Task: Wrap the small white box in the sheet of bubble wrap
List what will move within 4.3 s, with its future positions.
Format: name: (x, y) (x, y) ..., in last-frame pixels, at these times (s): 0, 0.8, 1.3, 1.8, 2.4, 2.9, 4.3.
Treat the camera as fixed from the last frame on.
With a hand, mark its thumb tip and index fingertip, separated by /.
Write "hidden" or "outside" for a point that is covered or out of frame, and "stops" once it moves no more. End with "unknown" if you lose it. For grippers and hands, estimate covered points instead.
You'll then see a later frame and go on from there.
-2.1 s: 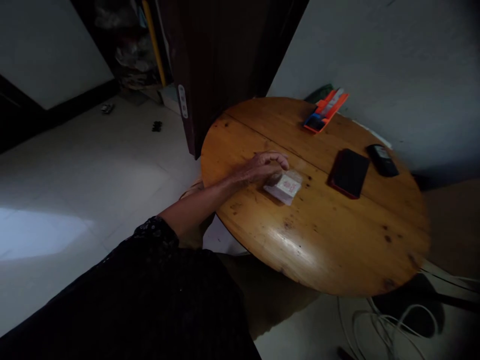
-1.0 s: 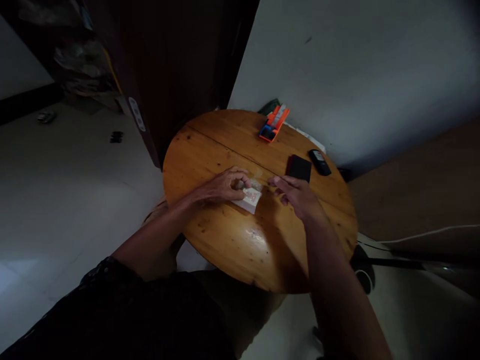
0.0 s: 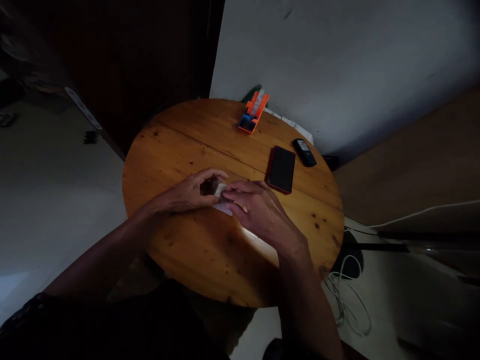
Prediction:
small white box with red print: (223, 197) (225, 201) (223, 201) (225, 203) (225, 200) (225, 199) (222, 207)
left hand: (220, 200)/(227, 180) (219, 202)/(223, 194) (219, 201)/(222, 195) (217, 195)/(218, 189) (216, 189)/(218, 178) (215, 201)/(226, 171) (226, 190)/(229, 175)
right hand: (228, 201)/(220, 202) (230, 209)/(219, 213) (229, 204)/(218, 203) (248, 179)/(243, 185) (228, 211)/(227, 197) (228, 191)/(226, 197) (239, 172)/(246, 154)

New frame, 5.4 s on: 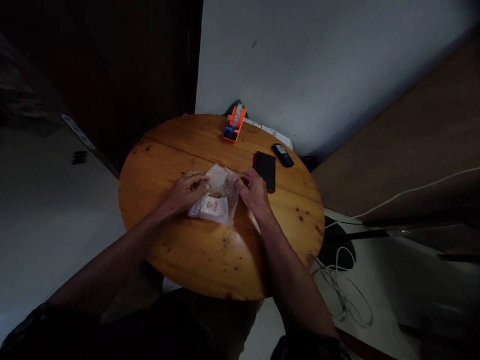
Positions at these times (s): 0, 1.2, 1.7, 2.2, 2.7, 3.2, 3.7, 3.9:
sheet of bubble wrap: (216, 195) (212, 185) (211, 186) (206, 191) (207, 193) (212, 206) (211, 201) (210, 200)
left hand: (209, 187)/(211, 181) (185, 174)/(188, 173) (190, 165)/(191, 161) (177, 250)/(200, 234) (193, 213)/(190, 213) (206, 216)/(214, 207) (206, 224)/(210, 184) (204, 225)/(210, 184)
right hand: (235, 178)/(235, 173) (246, 176)/(243, 171) (246, 177)/(245, 169) (245, 178)/(243, 169) stops

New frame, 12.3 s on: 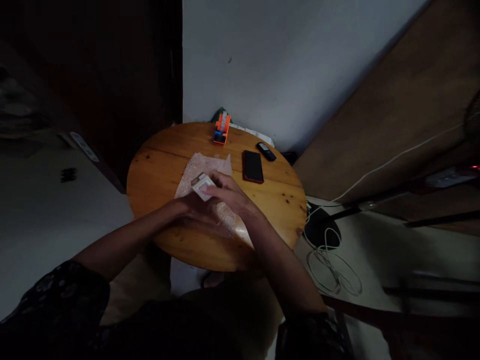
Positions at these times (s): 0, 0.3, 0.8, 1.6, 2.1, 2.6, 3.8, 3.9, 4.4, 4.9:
small white box with red print: (203, 186) (223, 179) (211, 189) stops
sheet of bubble wrap: (207, 194) (207, 194) (207, 194) (207, 194) (208, 196) (214, 183) (214, 184) (214, 183) (209, 181) (206, 180)
right hand: (205, 188)/(205, 183) (221, 177)/(221, 176) (210, 202)/(207, 181) (211, 200)/(208, 183) (210, 197)/(208, 182) (225, 182)/(225, 181) (224, 184)/(220, 181) (223, 184)/(216, 184) (209, 191)/(208, 187) (207, 195)/(204, 185)

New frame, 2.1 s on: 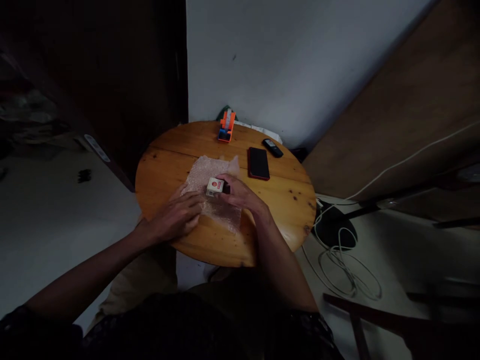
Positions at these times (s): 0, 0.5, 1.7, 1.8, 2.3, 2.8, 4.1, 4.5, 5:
sheet of bubble wrap: (211, 192) (217, 179) (218, 181) (217, 180) (212, 178) (210, 177) (224, 178) stops
left hand: (196, 213)/(200, 216) (206, 174)/(204, 176) (214, 181)/(215, 176) (215, 181)/(216, 176) (203, 178)/(205, 173) (197, 182)/(190, 170) (209, 184)/(215, 185) (213, 186)/(220, 186) (216, 187)/(220, 187)
right hand: (215, 194)/(212, 179) (228, 178)/(229, 178) (228, 181)/(224, 178) (227, 181)/(220, 181) (213, 189)/(212, 184) (211, 192)/(208, 182) (211, 192)/(212, 174) (225, 186)/(222, 172) (237, 190)/(248, 177)

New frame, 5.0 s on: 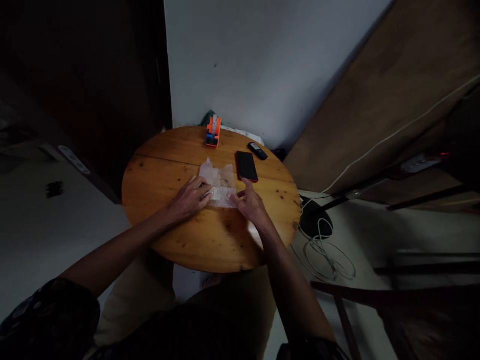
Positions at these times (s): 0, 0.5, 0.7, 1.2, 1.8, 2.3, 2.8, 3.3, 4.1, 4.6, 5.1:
sheet of bubble wrap: (218, 186) (217, 186) (217, 185) (212, 180) (212, 178) (213, 185) (213, 185) (214, 187) (213, 181) (210, 192) (208, 199)
left hand: (209, 193)/(213, 193) (211, 194)/(215, 193) (212, 194)/(214, 194) (211, 195)/(217, 191) (213, 192)/(215, 181) (211, 195)/(215, 178) (212, 192)/(218, 192) (215, 195)/(217, 193) (211, 193)/(214, 190) (211, 193)/(206, 175) (201, 205)/(209, 193)

